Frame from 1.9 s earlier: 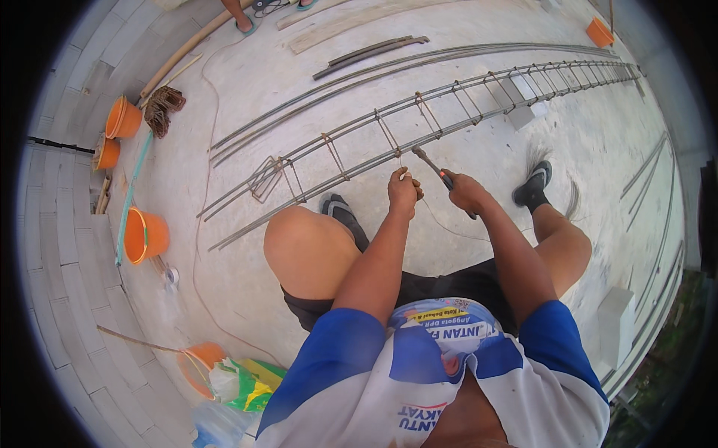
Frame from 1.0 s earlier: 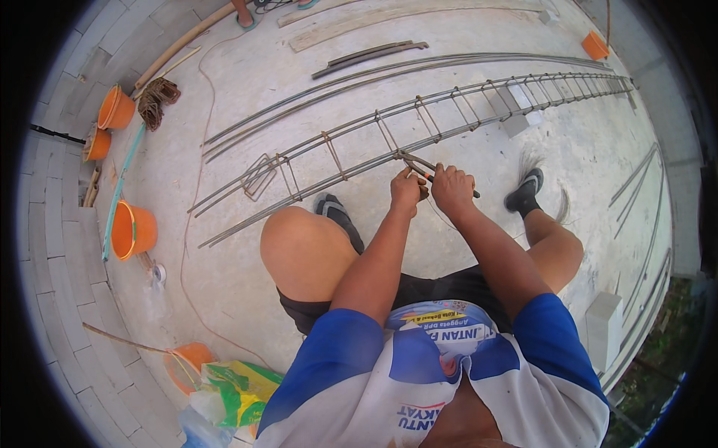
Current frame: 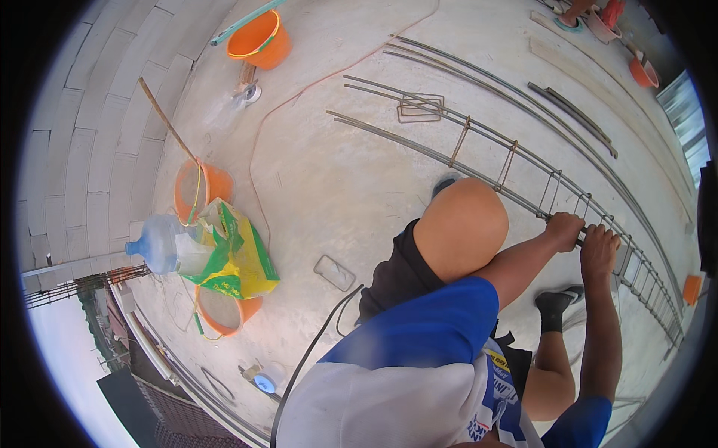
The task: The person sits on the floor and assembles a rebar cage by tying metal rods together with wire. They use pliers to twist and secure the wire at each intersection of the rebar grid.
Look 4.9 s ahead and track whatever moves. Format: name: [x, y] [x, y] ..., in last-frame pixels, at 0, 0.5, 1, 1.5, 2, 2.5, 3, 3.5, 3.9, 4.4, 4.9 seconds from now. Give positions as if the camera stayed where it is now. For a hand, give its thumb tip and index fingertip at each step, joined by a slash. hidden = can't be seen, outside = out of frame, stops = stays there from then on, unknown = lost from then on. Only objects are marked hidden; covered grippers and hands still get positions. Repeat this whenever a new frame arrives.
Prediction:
steel pliers with black and orange handles: [579, 233] [571, 243] [562, 253] [547, 261] [547, 262] [547, 258] [541, 257] [539, 272] [566, 246] [581, 269] [584, 196]
thin tie wire: hidden hidden hidden hidden hidden hidden hidden hidden [536, 313] [588, 308] [633, 301]
left hand: [572, 240]/[575, 231] [564, 248]/[571, 244] [559, 262]/[561, 262] [543, 264]/[569, 253] [557, 239]/[555, 247] [561, 239]/[556, 249] [553, 233]/[551, 242] [559, 244]/[550, 245] [591, 248]/[599, 229] [592, 290]/[613, 271] [605, 193]/[601, 189]
right hand: [592, 237]/[594, 234] [575, 262]/[579, 266] [559, 277]/[572, 266] [551, 282]/[543, 285] [550, 281]/[538, 286] [545, 281]/[553, 283] [537, 281]/[544, 283] [536, 282]/[530, 287] [567, 279]/[564, 271] [653, 290]/[646, 285] [643, 317]/[634, 314]

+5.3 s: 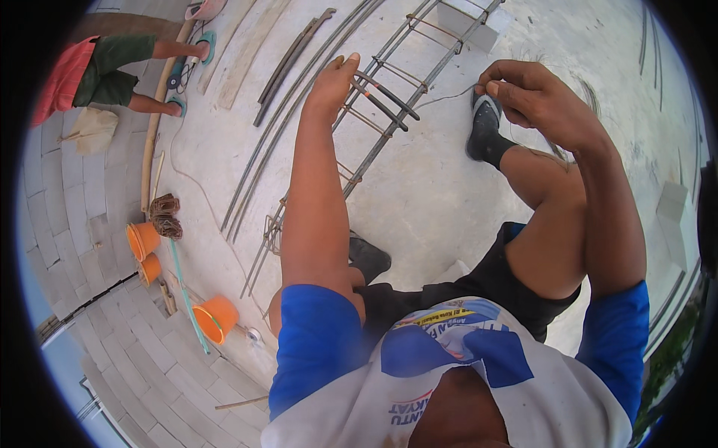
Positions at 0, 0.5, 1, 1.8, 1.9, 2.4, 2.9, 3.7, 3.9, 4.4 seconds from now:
thin tie wire: [451, 96] [357, 110] [269, 255] [384, 248] [384, 248] [345, 229] [337, 152] [366, 172] [368, 173] [335, 151]
left hand: [362, 61]/[348, 63] [299, 149]/[309, 144] [203, 277]/[220, 249] [328, 272]/[340, 258] [337, 261]/[344, 249] [319, 229]/[324, 217] [285, 165]/[288, 163] [308, 140]/[312, 141] [315, 158]/[319, 156] [324, 158]/[318, 153]
right hand: [495, 82]/[485, 89] [439, 116]/[428, 100] [364, 269]/[357, 246] [449, 244]/[441, 228] [443, 253]/[435, 236] [379, 244]/[370, 230] [364, 154]/[364, 152] [325, 152]/[335, 152] stops

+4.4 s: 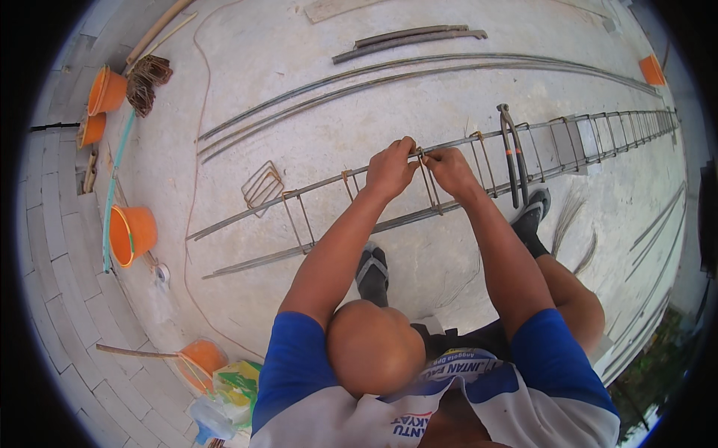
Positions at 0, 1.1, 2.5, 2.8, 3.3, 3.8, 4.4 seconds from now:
steel pliers with black and orange handles: [514, 152] [514, 152] [514, 152] [514, 152] [513, 151] [527, 146] [462, 105]
thin tie wire: [429, 165] [421, 158] [467, 102] [484, 94] [421, 104] [401, 90] [404, 91]
left hand: [415, 163]/[411, 152] [415, 147]/[415, 146] [415, 149]/[410, 131] [416, 149]/[413, 136] [421, 132]/[418, 142] [411, 128]/[413, 143] [414, 129]/[416, 144]
right hand: [425, 160]/[428, 160] [421, 163]/[428, 166] [430, 133]/[434, 129] [440, 147]/[443, 147] [477, 137]/[483, 112] [530, 172]/[531, 166] [474, 97]/[449, 91]

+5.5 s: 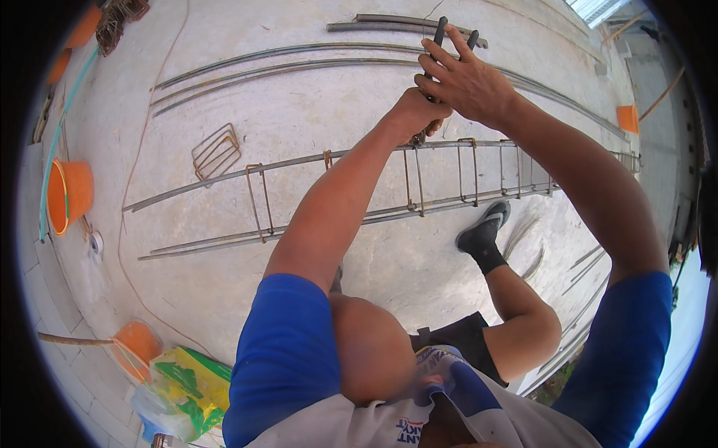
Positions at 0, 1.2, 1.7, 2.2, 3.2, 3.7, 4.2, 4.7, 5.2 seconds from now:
steel pliers with black and orange handles: [439, 78] [451, 91] [464, 127] [477, 126] [461, 112] [463, 103] [483, 136] [521, 235] [505, 233]
thin tie wire: [433, 13] hidden [545, 89] [536, 74] [515, 41] [533, 46] hidden hidden hidden
left hand: [456, 110]/[445, 112] [466, 121]/[454, 123] [463, 147]/[458, 134] [481, 141]/[472, 132] [477, 134]/[465, 131] [471, 115]/[465, 106] [484, 140]/[471, 114] [288, 313]/[285, 309] [284, 362]/[282, 360]
right hand: [433, 88]/[429, 78] [461, 84]/[453, 72] [491, 119]/[489, 119] [510, 139]/[511, 135] [482, 92]/[472, 79] [479, 95]/[482, 94] [512, 156]/[524, 147] [536, 259]/[541, 257] [522, 251]/[528, 248]

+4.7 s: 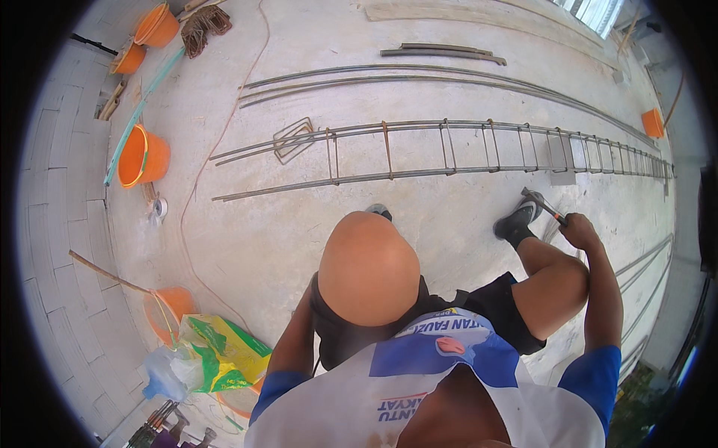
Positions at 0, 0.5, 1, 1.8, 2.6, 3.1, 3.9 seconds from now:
steel pliers with black and orange handles: [546, 208] [530, 202] [405, 148] [422, 151] [439, 167] [426, 166] [476, 155]
thin tie wire: hidden hidden hidden hidden [454, 246] [584, 153] [529, 167]
left hand: [338, 276]/[335, 276] [322, 337]/[320, 336] [323, 312]/[322, 312] [302, 284]/[303, 283] [438, 153]/[439, 137] [435, 163]/[428, 150] [502, 140]/[497, 139]
right hand: [562, 228]/[567, 227] [547, 216]/[553, 215] [432, 148]/[431, 140] [453, 176]/[447, 153] [449, 186]/[434, 174] [592, 177]/[571, 174] [546, 190]/[543, 184]

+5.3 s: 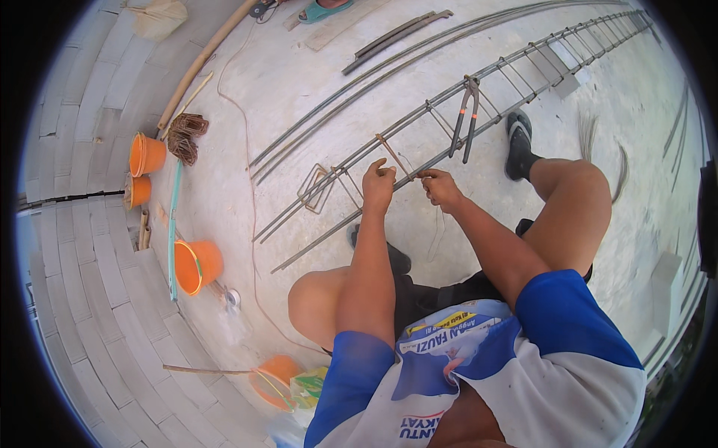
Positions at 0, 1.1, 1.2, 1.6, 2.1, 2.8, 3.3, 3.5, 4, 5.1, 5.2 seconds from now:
thin tie wire: [435, 213] [440, 222] [445, 227] [448, 229] [410, 184] [407, 179] [445, 233] [439, 234] [433, 236] [420, 243] [421, 244]
left hand: [395, 168]/[385, 160] [408, 183]/[405, 183] [410, 188]/[405, 182] [405, 187]/[397, 174] [404, 185]/[400, 180] [401, 174]/[400, 171] [400, 172]/[401, 174] [400, 172]/[405, 181] [425, 202]/[432, 202] [433, 203]/[433, 204] [437, 203]/[437, 204]
right hand: [424, 183]/[417, 178] [413, 182]/[413, 181] [413, 183]/[412, 181] [413, 182]/[414, 182] [411, 183]/[415, 184] [411, 183]/[416, 186] [411, 184]/[416, 185] [407, 186]/[413, 184] [413, 178]/[417, 179] [414, 183]/[411, 190] [416, 184]/[413, 190]

